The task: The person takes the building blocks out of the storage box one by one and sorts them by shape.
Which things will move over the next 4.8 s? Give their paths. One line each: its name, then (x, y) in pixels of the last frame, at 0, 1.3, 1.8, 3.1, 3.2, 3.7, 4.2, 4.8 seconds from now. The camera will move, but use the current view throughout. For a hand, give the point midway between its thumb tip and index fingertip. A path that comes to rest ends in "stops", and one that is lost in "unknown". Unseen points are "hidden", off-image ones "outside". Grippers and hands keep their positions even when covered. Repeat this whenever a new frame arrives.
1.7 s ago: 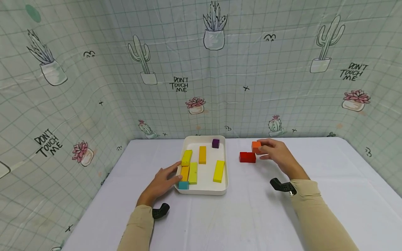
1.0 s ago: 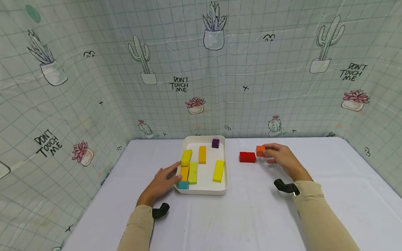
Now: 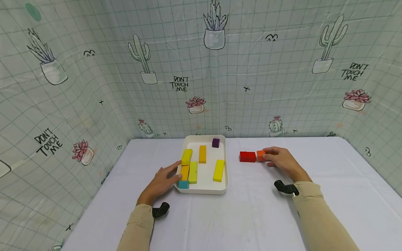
right hand: (263, 152) (263, 153) (260, 146) (218, 156) (216, 157) (202, 163) (193, 169) (188, 175)

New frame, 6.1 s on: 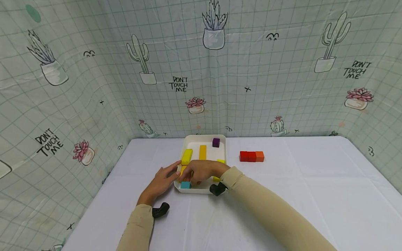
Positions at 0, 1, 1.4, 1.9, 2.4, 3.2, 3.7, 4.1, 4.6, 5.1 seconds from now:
teal cube: (185, 185) (189, 184) (189, 180) (193, 172) (200, 166) (219, 159) (233, 154) (242, 151) (249, 147) (258, 147)
right hand: (189, 182) (193, 182) (193, 178) (197, 171) (203, 164) (222, 157) (235, 151) (243, 148) (251, 142) (260, 142)

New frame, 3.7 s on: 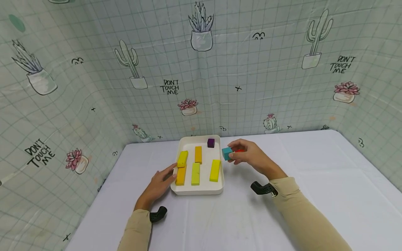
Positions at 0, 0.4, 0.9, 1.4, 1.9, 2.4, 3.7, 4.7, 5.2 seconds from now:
teal cube: (227, 153) (236, 150) (243, 145) (252, 144) (262, 145) (265, 148) (262, 153) stops
right hand: (229, 150) (237, 147) (245, 140) (254, 139) (262, 140) (266, 145) (262, 150) (261, 138) (235, 134)

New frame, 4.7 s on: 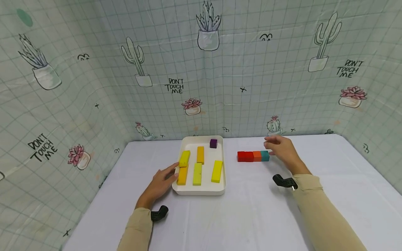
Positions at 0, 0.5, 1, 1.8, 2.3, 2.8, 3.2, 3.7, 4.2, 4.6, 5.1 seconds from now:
right hand: (264, 140) (238, 136) (221, 136) (215, 138) (213, 141) (213, 143) (213, 143) (212, 143) (213, 142) stops

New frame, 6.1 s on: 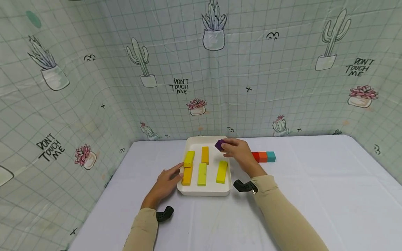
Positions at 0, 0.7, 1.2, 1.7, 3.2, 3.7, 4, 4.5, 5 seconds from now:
purple cube: (220, 145) (229, 148) (237, 148) (246, 146) (275, 147) (281, 149) (280, 151) (282, 154) (280, 156)
right hand: (223, 142) (231, 145) (239, 144) (248, 142) (278, 143) (284, 144) (283, 146) (283, 149) (282, 151)

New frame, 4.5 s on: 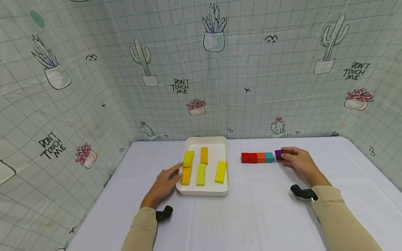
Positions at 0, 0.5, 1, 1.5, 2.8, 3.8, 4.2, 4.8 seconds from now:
right hand: (281, 150) (280, 152) (279, 153) (281, 150) (228, 151) (216, 166) stops

